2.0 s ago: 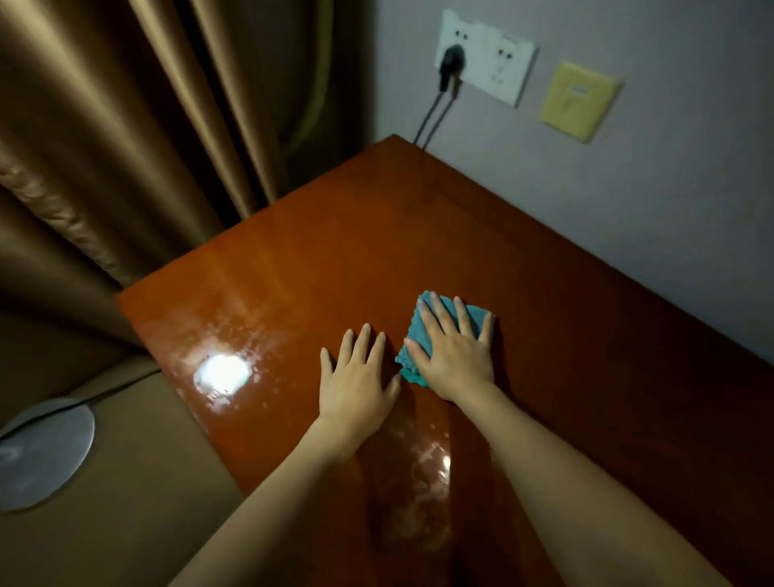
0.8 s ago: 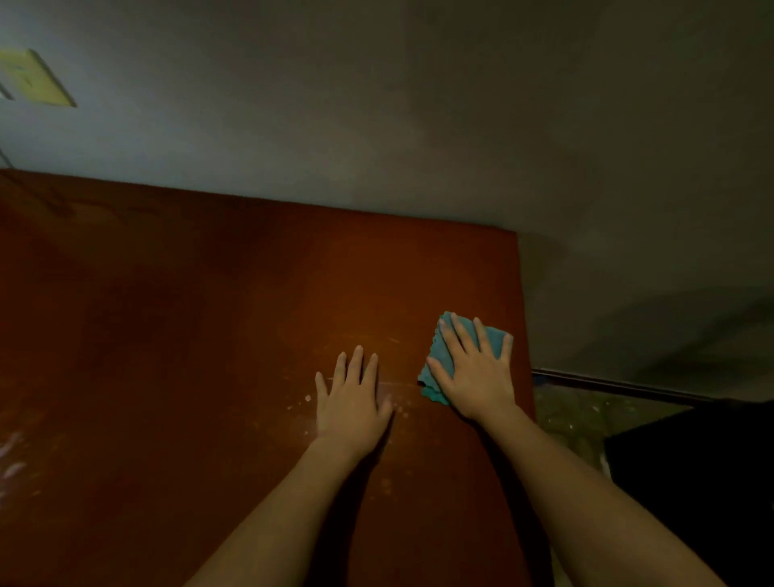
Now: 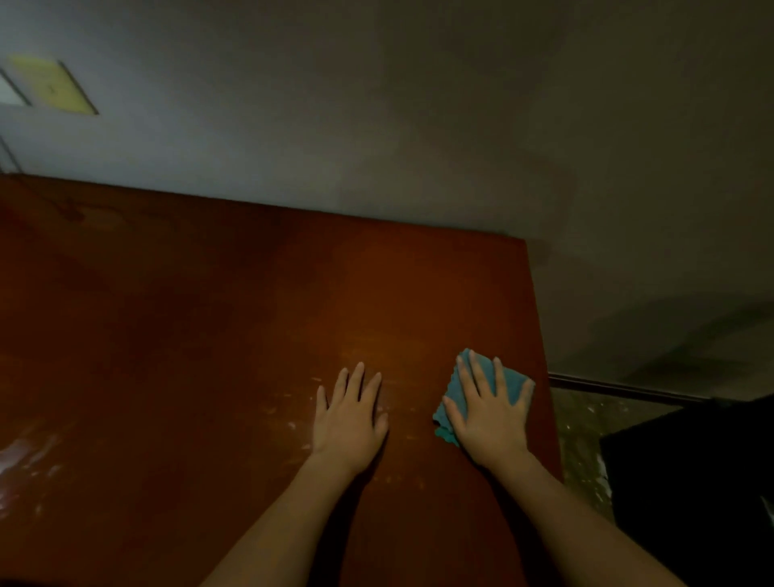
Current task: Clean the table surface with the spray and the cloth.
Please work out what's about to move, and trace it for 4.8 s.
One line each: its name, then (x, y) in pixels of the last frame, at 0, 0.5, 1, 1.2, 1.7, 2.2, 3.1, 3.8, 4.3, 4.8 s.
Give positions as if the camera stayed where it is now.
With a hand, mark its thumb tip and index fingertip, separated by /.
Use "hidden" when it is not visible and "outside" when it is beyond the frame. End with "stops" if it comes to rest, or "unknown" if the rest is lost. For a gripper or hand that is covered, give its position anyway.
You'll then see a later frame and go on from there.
blue cleaning cloth: (483, 397) (253, 351) (15, 318) outside outside outside (45, 369) (423, 397) (529, 445) (424, 441)
left hand: (388, 401)/(377, 360) (194, 381)/(178, 347) outside outside outside outside outside (342, 413)/(322, 373) (425, 431)/(403, 386) (364, 431)/(356, 385)
right hand: (446, 394)/(463, 352) (214, 359)/(236, 316) outside/(1, 292) outside outside outside outside/(30, 338) (388, 398)/(406, 352) (494, 435)/(512, 392) (387, 435)/(409, 409)

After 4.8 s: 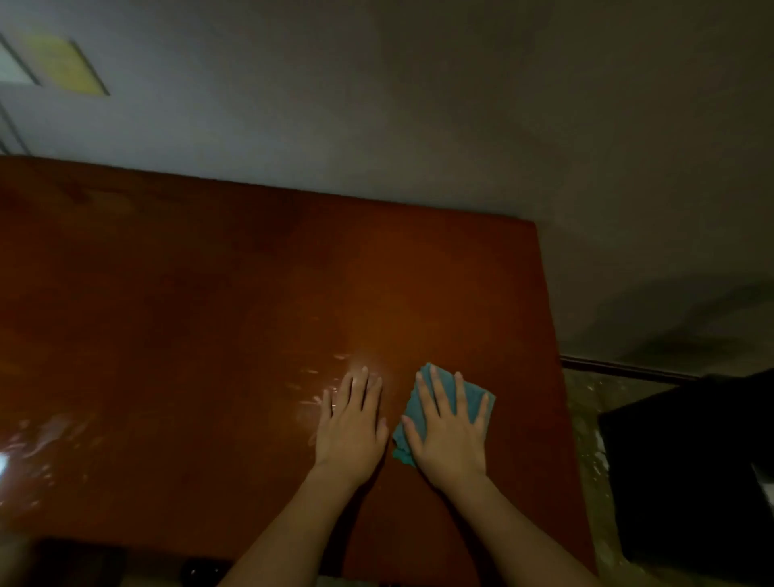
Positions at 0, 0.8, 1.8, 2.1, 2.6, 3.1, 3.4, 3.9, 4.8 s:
blue cleaning cloth: (443, 413) (107, 370) outside outside outside (134, 414) (270, 456) (498, 489) (322, 508)
left hand: (387, 404)/(378, 362) (20, 390)/outside outside outside outside (52, 468)/(26, 433) (212, 487)/(188, 443) (422, 489)/(407, 438) (191, 495)/(189, 441)
right hand: (408, 407)/(426, 384) (52, 385)/(97, 361) outside outside outside (90, 447)/(94, 393) (225, 487)/(232, 419) (460, 501)/(459, 429) (271, 516)/(305, 470)

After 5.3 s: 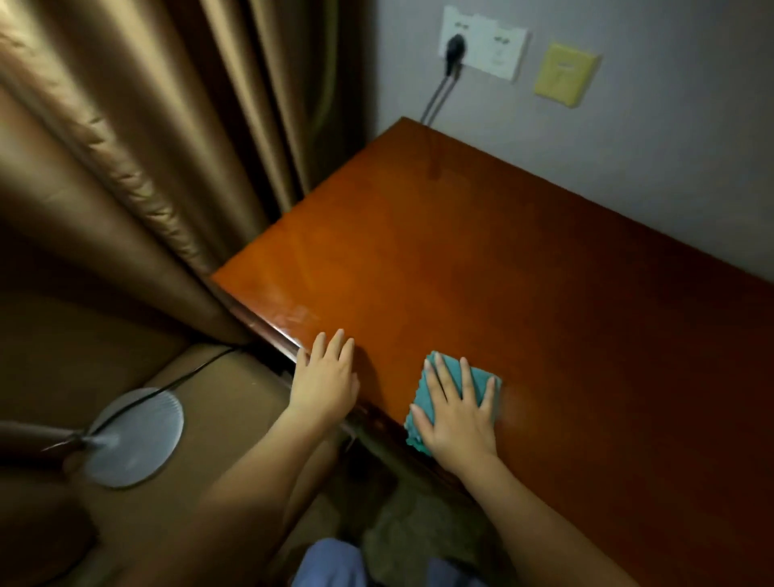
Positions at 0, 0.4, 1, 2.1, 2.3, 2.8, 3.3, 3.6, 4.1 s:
blue cleaning cloth: (453, 403) (318, 310) (241, 271) outside outside outside outside outside outside
left hand: (356, 364)/(351, 326) (237, 331)/(223, 301) (194, 320)/(175, 299) (634, 538)/(620, 477) outside/(765, 551) outside outside outside outside
right hand: (413, 404)/(428, 360) (283, 318)/(293, 281) (210, 296)/(194, 261) outside/(696, 541) outside outside outside outside outside

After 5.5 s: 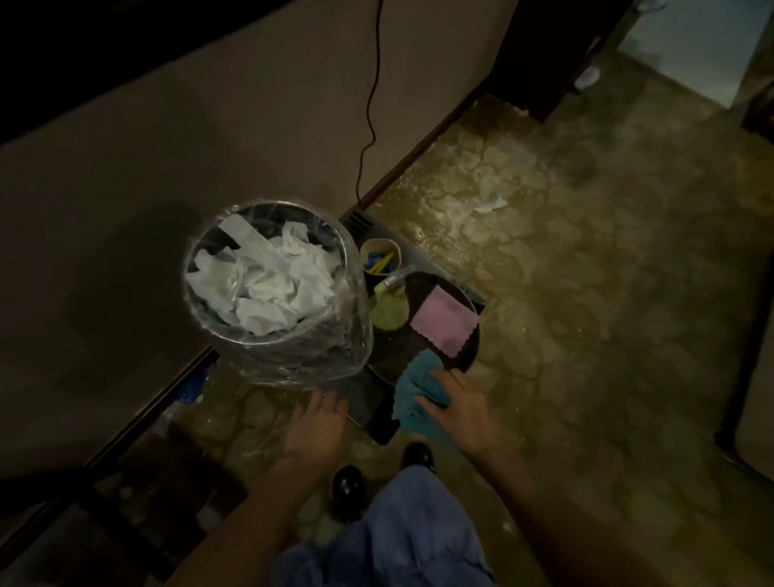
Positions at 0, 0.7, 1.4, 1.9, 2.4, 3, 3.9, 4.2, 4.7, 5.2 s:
blue cleaning cloth: (421, 396) (410, 356) (413, 362) (420, 364) (431, 360) (427, 362) (426, 369) (426, 369) hidden hidden
pink cleaning cloth: (445, 321) (445, 321) (445, 321) (445, 321) (441, 320) (434, 322) (484, 310) (396, 309) hidden hidden
left hand: (344, 417)/(342, 390) (374, 383)/(363, 367) (411, 388)/(403, 365) (411, 393)/(402, 371) (420, 358)/(414, 339) (413, 360)/(407, 341) (424, 362)/(414, 348) (323, 371)/(303, 342) unknown
right hand: (419, 396)/(429, 373) (410, 354)/(415, 337) (427, 360)/(432, 359) (461, 364)/(459, 359) (444, 327)/(441, 302) (432, 338)/(434, 314) (491, 317)/(484, 291) (410, 327)/(385, 289) unknown

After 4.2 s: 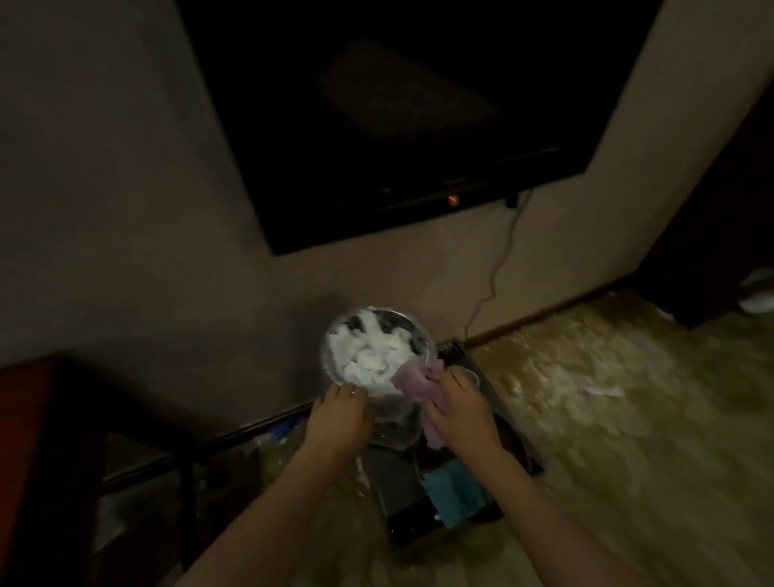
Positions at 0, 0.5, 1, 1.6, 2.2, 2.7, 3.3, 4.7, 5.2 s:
pink cleaning cloth: (423, 389) outside hidden hidden hidden hidden outside outside outside
left hand: (368, 406)/(365, 388) outside unknown
right hand: (422, 396)/(422, 375) outside unknown

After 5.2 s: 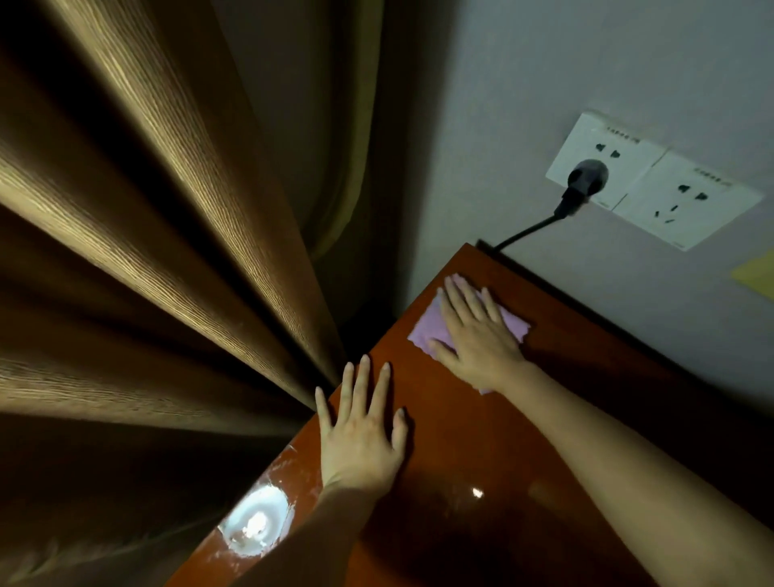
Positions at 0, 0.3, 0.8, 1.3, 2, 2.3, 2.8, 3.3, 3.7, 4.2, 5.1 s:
pink cleaning cloth: (468, 333) (493, 287) (508, 319) (499, 378) (425, 383) (424, 481) (367, 513) (336, 478) (401, 484) outside outside
left hand: (399, 407)/(382, 367) (401, 408)/(384, 368) (399, 404)/(383, 354) (362, 466)/(346, 422) (313, 543)/(297, 487) (302, 558)/(290, 499) outside/(252, 529) outside/(247, 532) outside/(217, 574) outside outside
right hand: (431, 336)/(447, 282) (456, 277)/(488, 242) (465, 308)/(495, 264) (450, 378)/(475, 326) (374, 377)/(410, 325) (372, 496)/(398, 429) (314, 544)/(340, 463) (276, 488)/(310, 416) (339, 486)/(379, 419) outside/(299, 524) outside/(286, 519)

